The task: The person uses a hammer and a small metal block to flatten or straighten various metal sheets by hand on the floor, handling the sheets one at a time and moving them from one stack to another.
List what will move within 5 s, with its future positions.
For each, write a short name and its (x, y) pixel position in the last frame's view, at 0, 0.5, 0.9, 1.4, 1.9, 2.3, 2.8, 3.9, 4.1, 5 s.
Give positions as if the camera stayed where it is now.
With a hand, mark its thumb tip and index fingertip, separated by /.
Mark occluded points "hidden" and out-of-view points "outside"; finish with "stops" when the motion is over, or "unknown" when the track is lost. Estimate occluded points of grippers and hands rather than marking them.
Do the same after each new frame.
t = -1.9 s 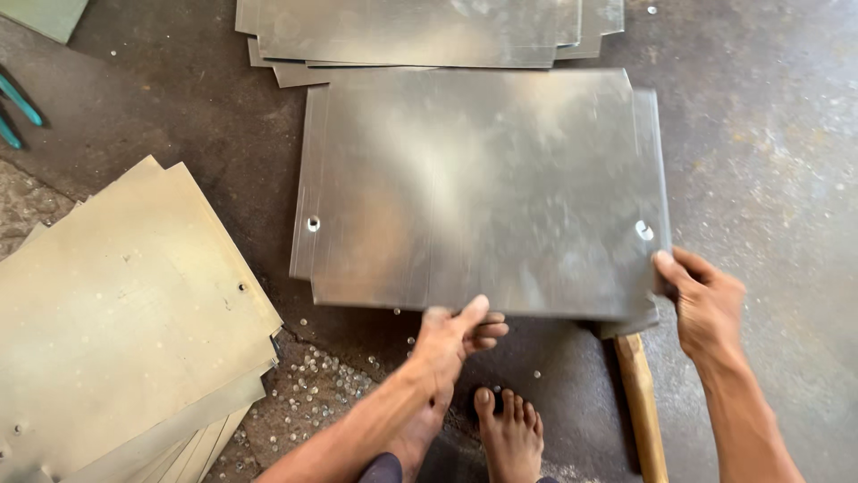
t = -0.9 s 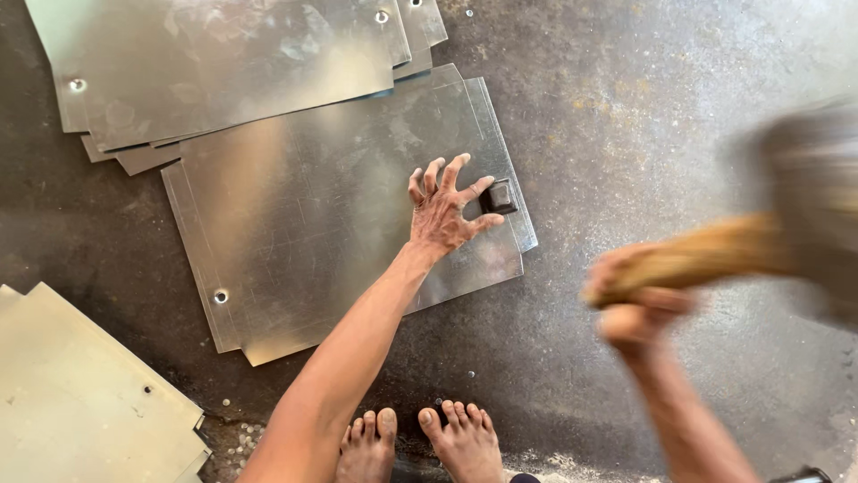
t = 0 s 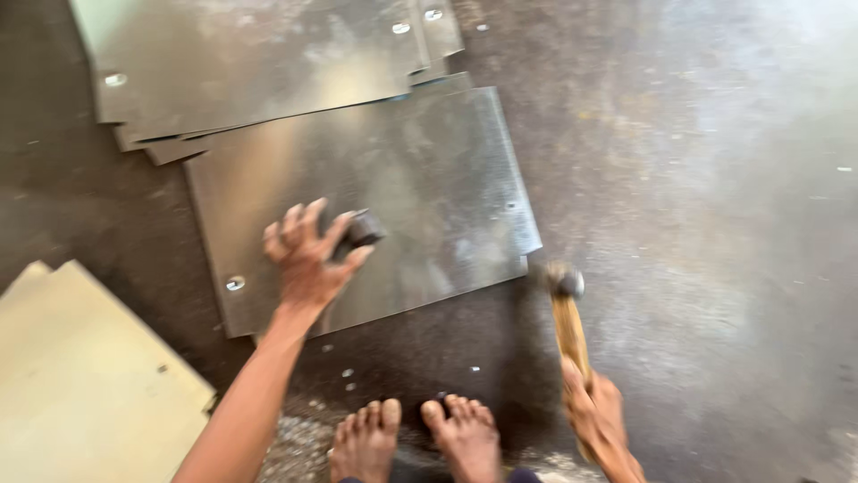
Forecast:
wooden-handled hammer: (570, 335) (512, 345) (271, 249) (99, 339) (387, 354) (432, 369) (432, 369) (432, 369) (432, 369) (519, 358)
small dark metal block: (362, 229) (384, 224) (225, 301) (214, 295) (293, 333) (346, 366) (346, 366) (346, 366) (346, 366) (383, 342)
notched metal sheet: (365, 208) (365, 208) (365, 208) (365, 208) (365, 208) (343, 205) (57, 426) (32, 447) stops
notched metal sheet: (255, 47) (255, 47) (255, 47) (255, 47) (255, 47) (255, 47) (255, 47) (257, 86) (260, 172) (361, 212)
left hand: (368, 252)/(347, 221) (391, 245)/(363, 215) (243, 320)/(205, 299) (240, 315)/(204, 293) (284, 334)/(256, 310) (216, 290)/(214, 292) outside (197, 230)/(211, 225) (220, 243)/(239, 248) (375, 367)/(374, 322)
right hand: (573, 361)/(569, 387) (526, 360)/(526, 389) (358, 295)/(354, 305) (225, 339)/(264, 341) (430, 362)/(456, 371) (459, 264)/(484, 221) (215, 382)/(187, 341) (351, 164)/(353, 155) (401, 269)/(408, 274) (541, 400)/(561, 382)

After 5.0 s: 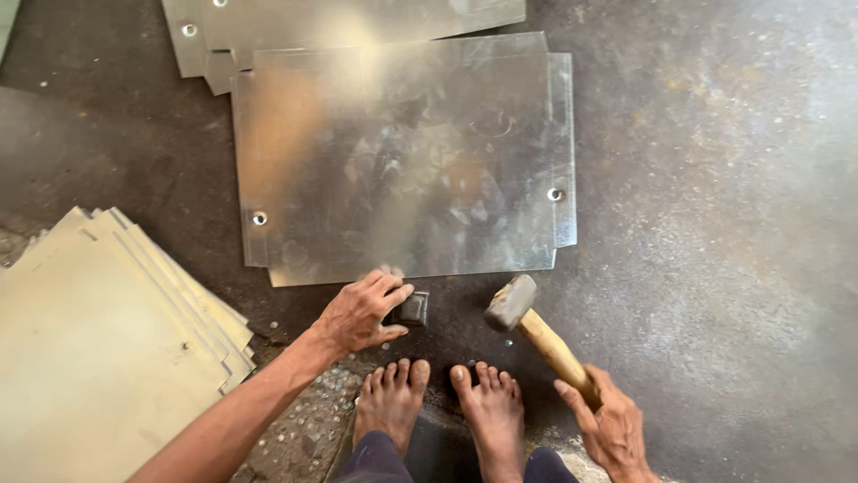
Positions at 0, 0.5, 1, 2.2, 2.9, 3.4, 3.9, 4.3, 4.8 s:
wooden-handled hammer: (547, 341) (762, 228) (674, 216) (572, 333) (216, 297) (284, 292) (505, 339) stops
small dark metal block: (412, 309) (557, 191) (554, 190) (437, 209) (282, 254) (278, 253) (376, 329) stops
notched metal sheet: (405, 161) (405, 161) (405, 161) (405, 161) (405, 161) (405, 161) (385, 165) (146, 282) (18, 420)
left hand: (402, 332)/(405, 287) (544, 221)/(547, 179) (549, 209)/(545, 167) (441, 233)/(416, 195) (297, 267)/(265, 242) (305, 279)/(274, 251) (262, 205)/(265, 209) outside (198, 345)/(128, 341)
right hand: (565, 385)/(587, 370) (722, 307)/(684, 294) (656, 279)/(638, 289) (579, 366)/(585, 390) (324, 282)/(355, 306) (383, 301)/(400, 304) (532, 283)/(554, 257) (328, 290)/(334, 257) (388, 104)/(402, 78)

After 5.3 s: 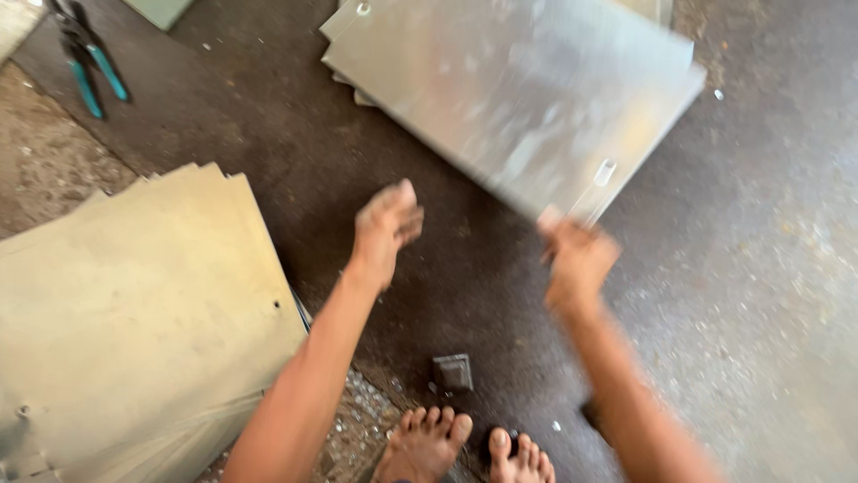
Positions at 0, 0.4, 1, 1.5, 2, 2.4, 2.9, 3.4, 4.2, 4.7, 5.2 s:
wooden-handled hammer: (594, 419) (594, 419) (663, 480) (592, 437) (425, 328) (505, 360) outside (848, 314) outside stops
small dark metal block: (452, 373) (453, 375) (455, 377) (413, 265) (403, 257) (450, 277) (720, 254) (720, 247) (578, 446) stops
notched metal sheet: (516, 78) (540, 300) (566, 239) (566, 239) (566, 239) (566, 239) (566, 239) (566, 239) (589, 232) (362, 268) (87, 364)
left hand: (403, 198)/(400, 193) (462, 375)/(459, 391) (446, 409)/(444, 368) (417, 287)/(400, 250) (410, 287)/(392, 250) (448, 301)/(434, 263) (704, 274)/(713, 231) (708, 276)/(716, 236) (455, 227)/(399, 199) (163, 339)/(169, 321) (332, 312)/(271, 281)
right hand: (556, 226)/(563, 229) (672, 443)/(682, 439) outside (624, 445)/(605, 419) (472, 356)/(475, 371) (518, 379)/(524, 411) outside (782, 352)/(741, 379) (701, 321)/(734, 304) (508, 328)/(515, 312) (391, 318)/(393, 284)

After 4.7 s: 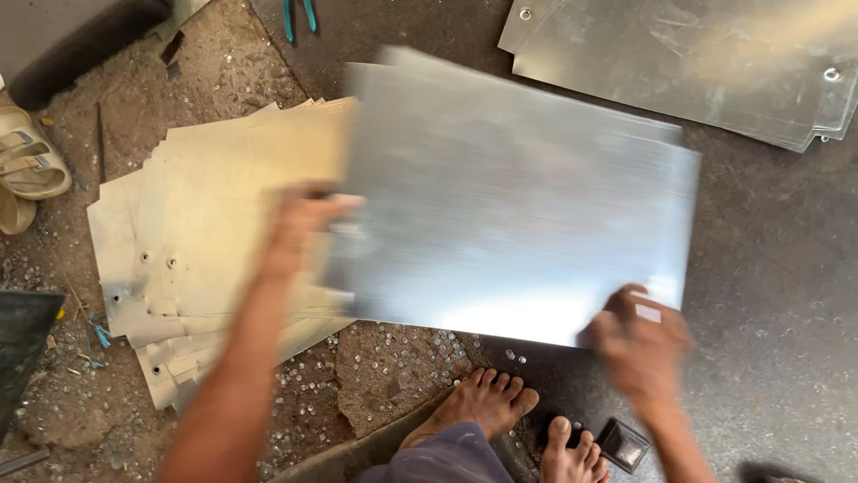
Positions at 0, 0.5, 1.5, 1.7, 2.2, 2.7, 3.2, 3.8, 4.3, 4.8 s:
small dark metal block: (622, 444) (622, 444) (622, 444) (622, 444) (648, 469) (707, 446) (840, 342) (836, 350) (618, 234) (694, 319)
notched metal sheet: (512, 199) (263, 203) (289, 188) stops
notched metal sheet: (684, 54) (684, 54) (676, 127) (662, 243) (720, 253) stops
left hand: (343, 193)/(344, 187) (446, 243)/(408, 199) (586, 178)/(585, 187) (608, 318)/(607, 328) (625, 482)/(654, 438) (702, 446)/(709, 432) (810, 375)/(835, 333) (809, 366)/(834, 327) (617, 259)/(607, 215) (678, 337)/(687, 295)
right hand: (606, 313)/(616, 304) (504, 261)/(514, 235) (653, 292)/(644, 306) (734, 422)/(738, 419) outside outside outside outside/(808, 477) (544, 468)/(552, 449) outside

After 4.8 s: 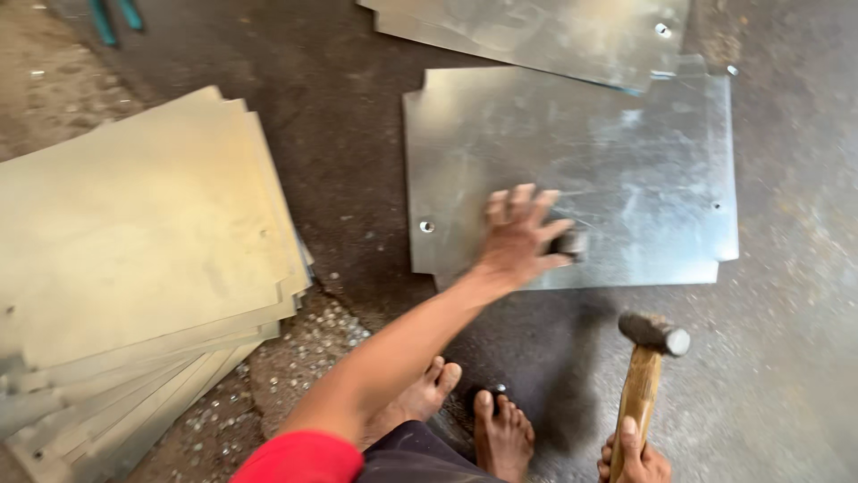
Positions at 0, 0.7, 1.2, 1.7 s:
wooden-handled hammer: (641, 386) (488, 270) (505, 326) (607, 421)
small dark metal block: (568, 241) (435, 238) (436, 263) (438, 331)
notched metal sheet: (571, 177) (571, 177) (571, 177) (546, 185)
left hand: (561, 262)/(559, 222) (436, 254)/(417, 219) (440, 279)/(424, 243) (424, 208)/(408, 213)
right hand: (627, 415)/(608, 439) (498, 305)/(501, 338) (513, 358)/(522, 385) (629, 354)/(654, 343)

